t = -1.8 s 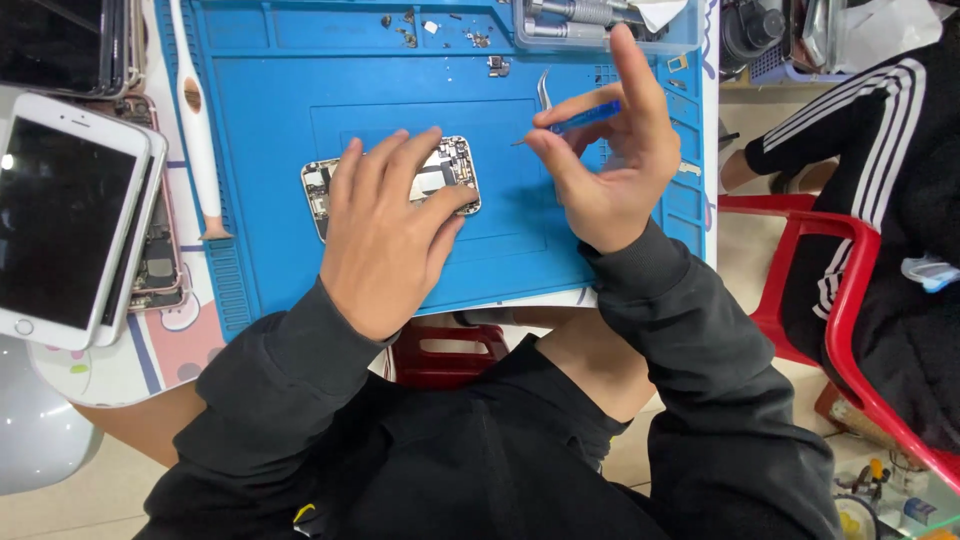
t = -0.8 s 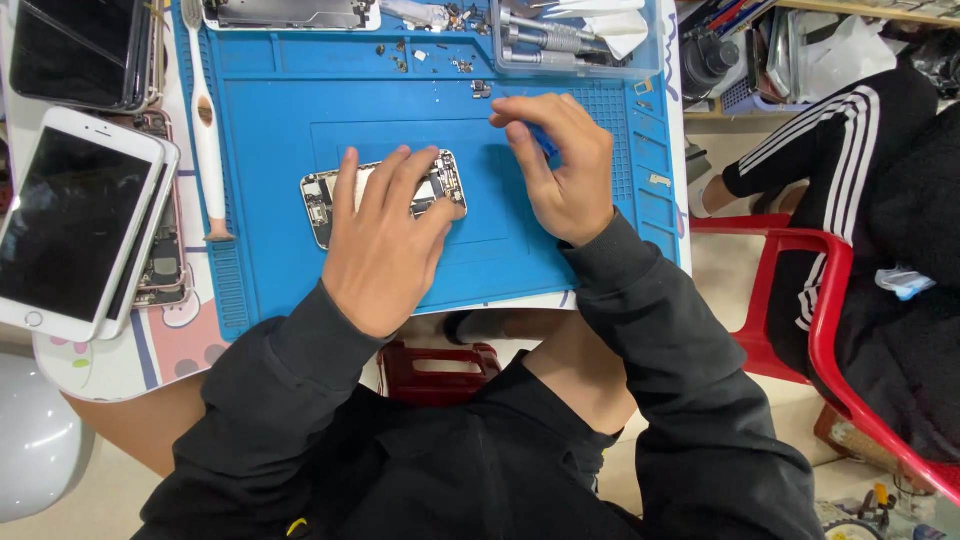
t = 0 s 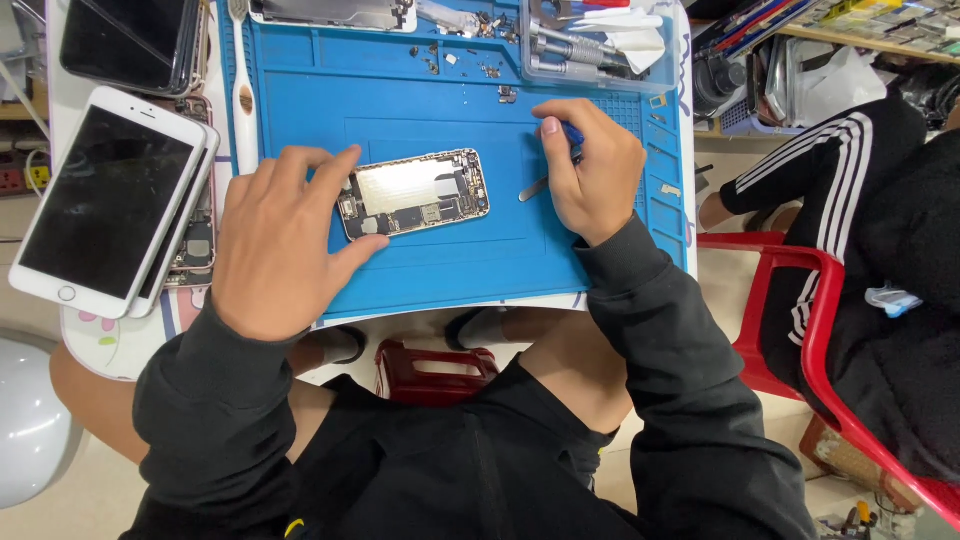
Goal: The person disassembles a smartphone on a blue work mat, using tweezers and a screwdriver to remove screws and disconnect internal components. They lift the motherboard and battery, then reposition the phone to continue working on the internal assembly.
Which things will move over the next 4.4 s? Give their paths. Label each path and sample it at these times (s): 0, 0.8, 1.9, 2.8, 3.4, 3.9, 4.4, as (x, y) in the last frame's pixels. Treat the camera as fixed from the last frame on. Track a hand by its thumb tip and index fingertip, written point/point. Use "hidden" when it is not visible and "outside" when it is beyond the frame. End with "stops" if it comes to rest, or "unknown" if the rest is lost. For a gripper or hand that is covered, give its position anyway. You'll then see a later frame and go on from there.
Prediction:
opened smartphone chassis: (413, 193) (364, 167) (432, 152) (410, 125) (442, 148) (448, 151) (438, 156)
blue precision screwdriver: (569, 133) (559, 141) hidden (505, 98) (521, 140) stops
left hand: (383, 240)/(353, 151) (363, 149)/(313, 80) (424, 139)/(410, 71) (443, 176)/(448, 155) (466, 181)/(461, 166) (465, 176)/(470, 174) (465, 170)/(467, 172)
right hand: (553, 116)/(535, 115) (533, 129)/(516, 128) (525, 78)/(514, 76) (511, 81)/(499, 74) (526, 125)/(515, 134) (520, 129)/(514, 141) (523, 133)/(512, 141)

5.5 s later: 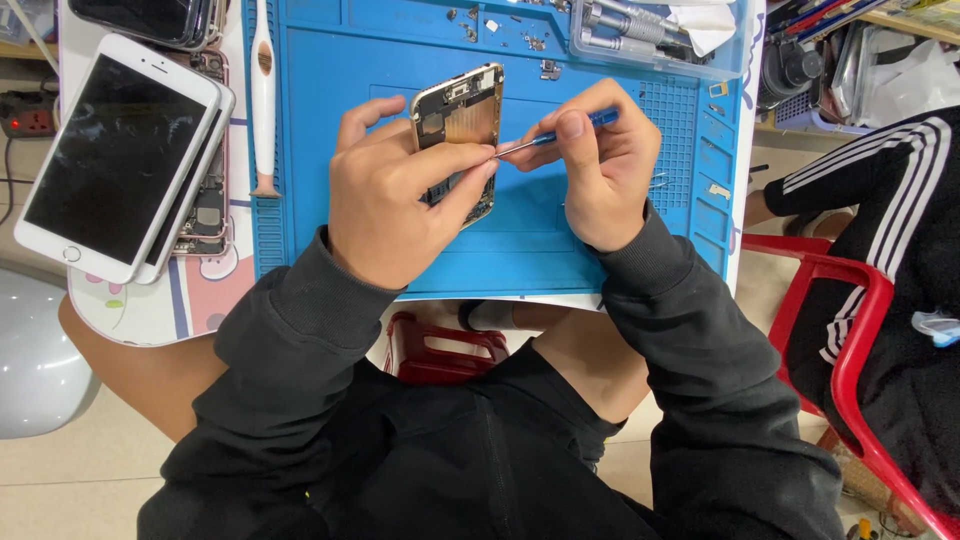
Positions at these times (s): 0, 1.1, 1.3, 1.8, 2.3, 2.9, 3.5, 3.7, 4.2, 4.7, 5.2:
opened smartphone chassis: (458, 138) (462, 139) (464, 135) (463, 139) (465, 140) (463, 143) (434, 111) (422, 111) (380, 133) (430, 112) (478, 110)
blue precision screwdriver: (555, 135) (553, 138) (553, 139) (575, 127) (561, 137) (561, 133) (568, 129) (587, 103) (588, 61) (617, 70) (541, 129)
left hand: (490, 155)/(491, 159) (491, 156)/(494, 162) (498, 167)/(493, 153) (491, 156)/(491, 147) (493, 159)/(490, 146) (490, 157)/(489, 150) (430, 123)/(454, 102) (415, 114)/(391, 37) (366, 164)/(345, 60) (408, 177)/(394, 131) (443, 165)/(439, 127)
right hand: (565, 118)/(549, 128) (561, 125)/(549, 131) (561, 125)/(551, 133) (595, 110)/(567, 121) (575, 117)/(556, 129) (574, 115)/(557, 126) (581, 108)/(562, 126) (607, 89)/(590, 91) (589, 85)/(587, 51) (636, 70)/(638, 37) (536, 126)/(578, 109)

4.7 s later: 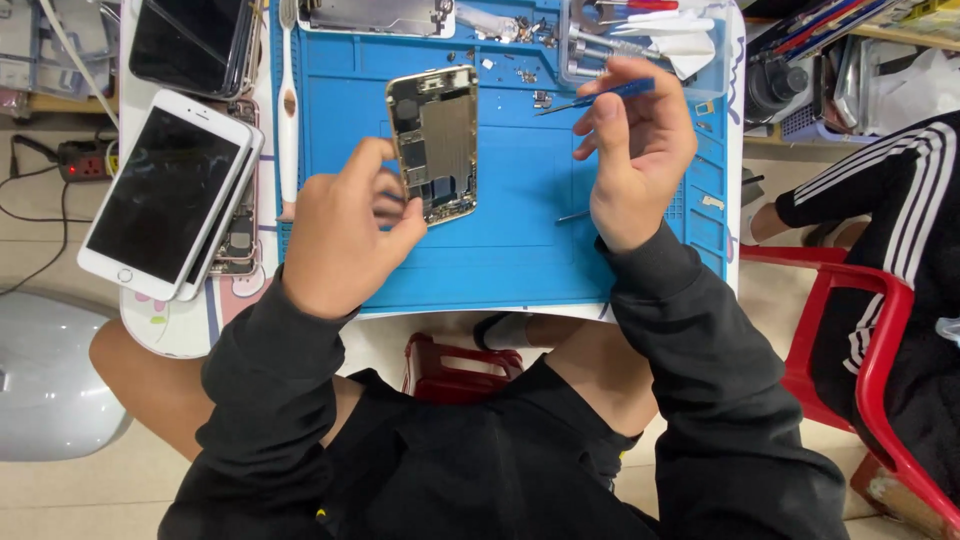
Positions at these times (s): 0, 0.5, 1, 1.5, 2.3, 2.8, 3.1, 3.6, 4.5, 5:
opened smartphone chassis: (435, 144) (477, 140) (481, 130) (481, 126) (484, 125) (485, 129) stops
blue precision screwdriver: (595, 99) (530, 154) (486, 169) (485, 168) (483, 168) (478, 172) (474, 173) stops
left hand: (417, 202)/(403, 163) (448, 190)/(443, 157) (448, 187)/(440, 159) (449, 185)/(440, 158) (453, 186)/(442, 158) (453, 188)/(445, 158) (452, 185)/(446, 155) (452, 185)/(450, 156) stops
right hand: (611, 99)/(612, 70) (527, 152)/(560, 134) (480, 178)/(498, 155) (481, 175)/(497, 154) (477, 176)/(494, 154) (474, 181)/(488, 157) (471, 174)/(469, 155) (469, 165)/(470, 157) (473, 165)/(468, 158) (474, 167)/(475, 157)

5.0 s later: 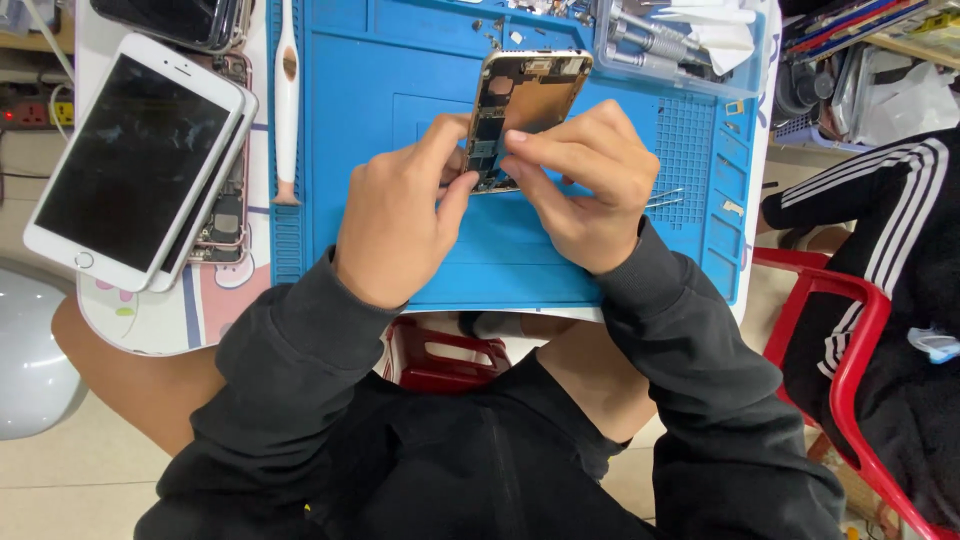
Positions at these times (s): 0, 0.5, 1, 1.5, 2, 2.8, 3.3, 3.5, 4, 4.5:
opened smartphone chassis: (523, 116) (520, 113) (521, 116) (520, 113) (518, 114) (524, 112) (523, 113) (523, 111) (499, 96) (504, 100)
blue precision screwdriver: (502, 158) (503, 160) (504, 163) (508, 161) (503, 162) (502, 165) (507, 155) (509, 143) (525, 137) (518, 136)
left hand: (476, 171)/(483, 133) (477, 170)/(480, 128) (472, 171)/(484, 127) (478, 171)/(482, 126) (479, 174)/(480, 129) (480, 171)/(485, 125) (476, 170)/(484, 133) (479, 171)/(481, 132) (470, 169)/(463, 120) (473, 171)/(464, 134)
right hand: (507, 154)/(515, 145) (512, 167)/(509, 144) (511, 166)/(508, 148) (529, 159)/(511, 147) (514, 163)/(508, 156) (503, 168)/(510, 158) (509, 155)/(521, 147) (513, 158)/(509, 157) (496, 161)/(518, 157) (516, 148)/(540, 117)

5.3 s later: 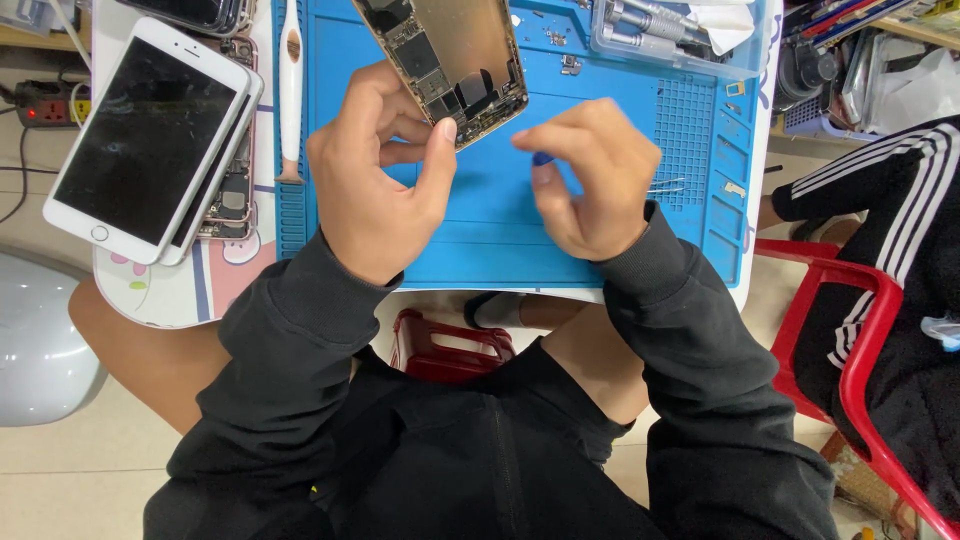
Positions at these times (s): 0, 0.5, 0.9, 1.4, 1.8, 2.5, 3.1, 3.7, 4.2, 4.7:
opened smartphone chassis: (447, 52) (488, 66) (462, 60) (436, 81) (531, 191) (520, 205) stops
blue precision screwdriver: (542, 159) (506, 172) (526, 184) (590, 146) (621, 126) (615, 81) (584, 73) (612, 67) (574, 116) (579, 117)
left hand: (446, 120)/(428, 80) (466, 145)/(454, 100) (464, 137)/(434, 103) (490, 163)/(482, 176) (512, 188)/(496, 115) (509, 177)/(513, 118) (483, 169)/(511, 135) (521, 146)/(517, 89) (533, 161)/(533, 143) (531, 149)/(533, 138)
right hand: (548, 151)/(520, 144) (523, 163)/(506, 157) (537, 172)/(528, 175) (532, 142)/(539, 156) (560, 119)/(558, 143) (597, 83)/(568, 68) (577, 73)/(570, 58) (645, 53)/(616, 58) (610, 84)/(575, 107) (609, 88)/(577, 110)

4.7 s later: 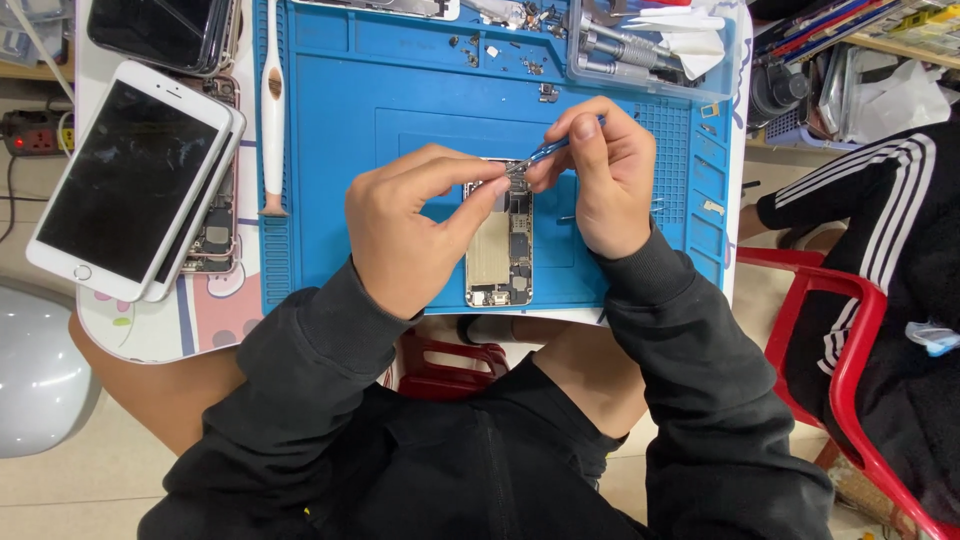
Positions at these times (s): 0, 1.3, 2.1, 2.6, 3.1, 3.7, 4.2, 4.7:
blue precision screwdriver: (552, 147) (571, 159) (562, 167) (563, 164) (565, 164) (574, 141) (552, 145) (548, 149)
left hand: (506, 180)/(506, 171) (507, 183)/(500, 183) (500, 179)/(503, 173) (502, 180)/(501, 173) (508, 182)/(505, 174) (493, 200)/(485, 177) stops
right hand: (579, 120)/(551, 139) (579, 157)/(578, 149) (562, 169)/(568, 156) (563, 166)/(567, 156) (562, 164)/(569, 154) (559, 137)/(550, 143) (536, 143)/(530, 149) (532, 146)/(529, 150)

